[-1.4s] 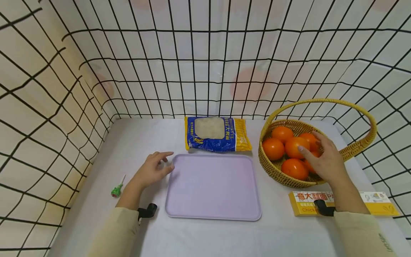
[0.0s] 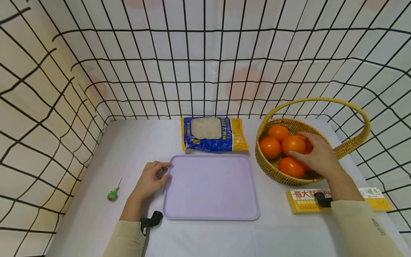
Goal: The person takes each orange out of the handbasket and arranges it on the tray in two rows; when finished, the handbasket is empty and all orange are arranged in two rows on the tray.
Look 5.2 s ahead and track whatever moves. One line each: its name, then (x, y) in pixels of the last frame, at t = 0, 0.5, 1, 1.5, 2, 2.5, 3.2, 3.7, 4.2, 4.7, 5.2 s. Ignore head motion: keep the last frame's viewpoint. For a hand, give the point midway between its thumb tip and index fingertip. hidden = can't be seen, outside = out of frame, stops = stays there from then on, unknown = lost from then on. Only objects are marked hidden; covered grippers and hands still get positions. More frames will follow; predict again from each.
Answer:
orange: (293, 146) (293, 146) (293, 146) (293, 146) (293, 146) (296, 143) (295, 145) (289, 147) (280, 149) (259, 154) (235, 160)
right hand: (295, 142) (294, 142) (294, 143) (292, 144) (293, 143) (296, 141) (295, 141) (290, 144) (280, 148) (258, 153) (235, 159)

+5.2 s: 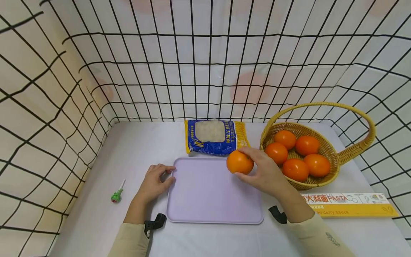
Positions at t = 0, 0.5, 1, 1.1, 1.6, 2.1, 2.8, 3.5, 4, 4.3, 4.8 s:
orange: (240, 163) (221, 170) (205, 171) (202, 170) (192, 165) (184, 164) (181, 163) stops
right hand: (240, 162) (221, 169) (204, 171) (201, 170) (193, 165) (186, 164) (183, 162) (183, 162) (186, 159) (193, 159) (208, 160)

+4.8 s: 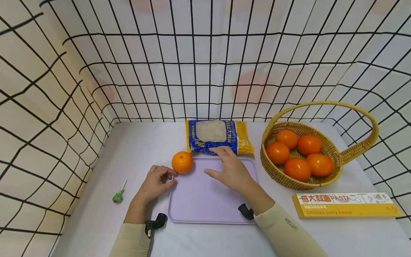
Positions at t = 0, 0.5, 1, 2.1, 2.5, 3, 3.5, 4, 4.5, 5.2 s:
right hand: (210, 160) (228, 162) (255, 159) (301, 170) (301, 170) (300, 171) (298, 170) (297, 170) (298, 170) (299, 164)

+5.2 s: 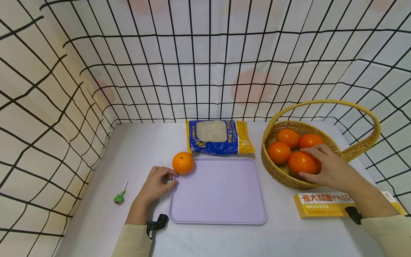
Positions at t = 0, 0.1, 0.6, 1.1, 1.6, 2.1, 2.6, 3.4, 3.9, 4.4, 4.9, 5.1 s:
orange: (302, 163) (302, 162) (301, 155) (295, 153) (281, 156) (269, 159) (256, 164) (239, 169) (232, 169) (227, 168) (222, 164) (220, 163)
right hand: (301, 164) (301, 163) (301, 154) (296, 154) (279, 157) (267, 157) (254, 163) (236, 167) (229, 170) (227, 168) (221, 165) (220, 164)

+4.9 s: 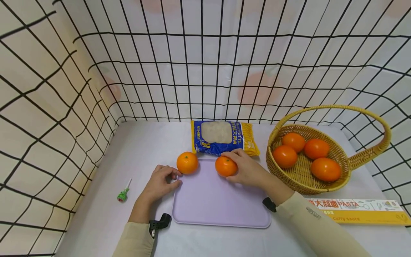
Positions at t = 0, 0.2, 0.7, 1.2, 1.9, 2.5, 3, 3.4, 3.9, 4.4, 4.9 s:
right hand: (226, 166) (224, 166) (222, 166) (220, 165) (221, 165) (225, 163) (237, 162) (253, 159) (278, 154) (289, 152) (288, 153)

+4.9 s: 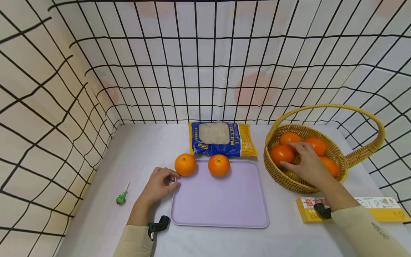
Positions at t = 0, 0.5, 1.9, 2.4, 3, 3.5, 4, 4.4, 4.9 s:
orange: (282, 156) (282, 156) (282, 155) (283, 156) (286, 152) (283, 149) (270, 149) (260, 153) (254, 156)
right hand: (285, 153) (284, 154) (282, 154) (284, 154) (286, 150) (284, 146) (273, 146) (264, 149) (257, 153)

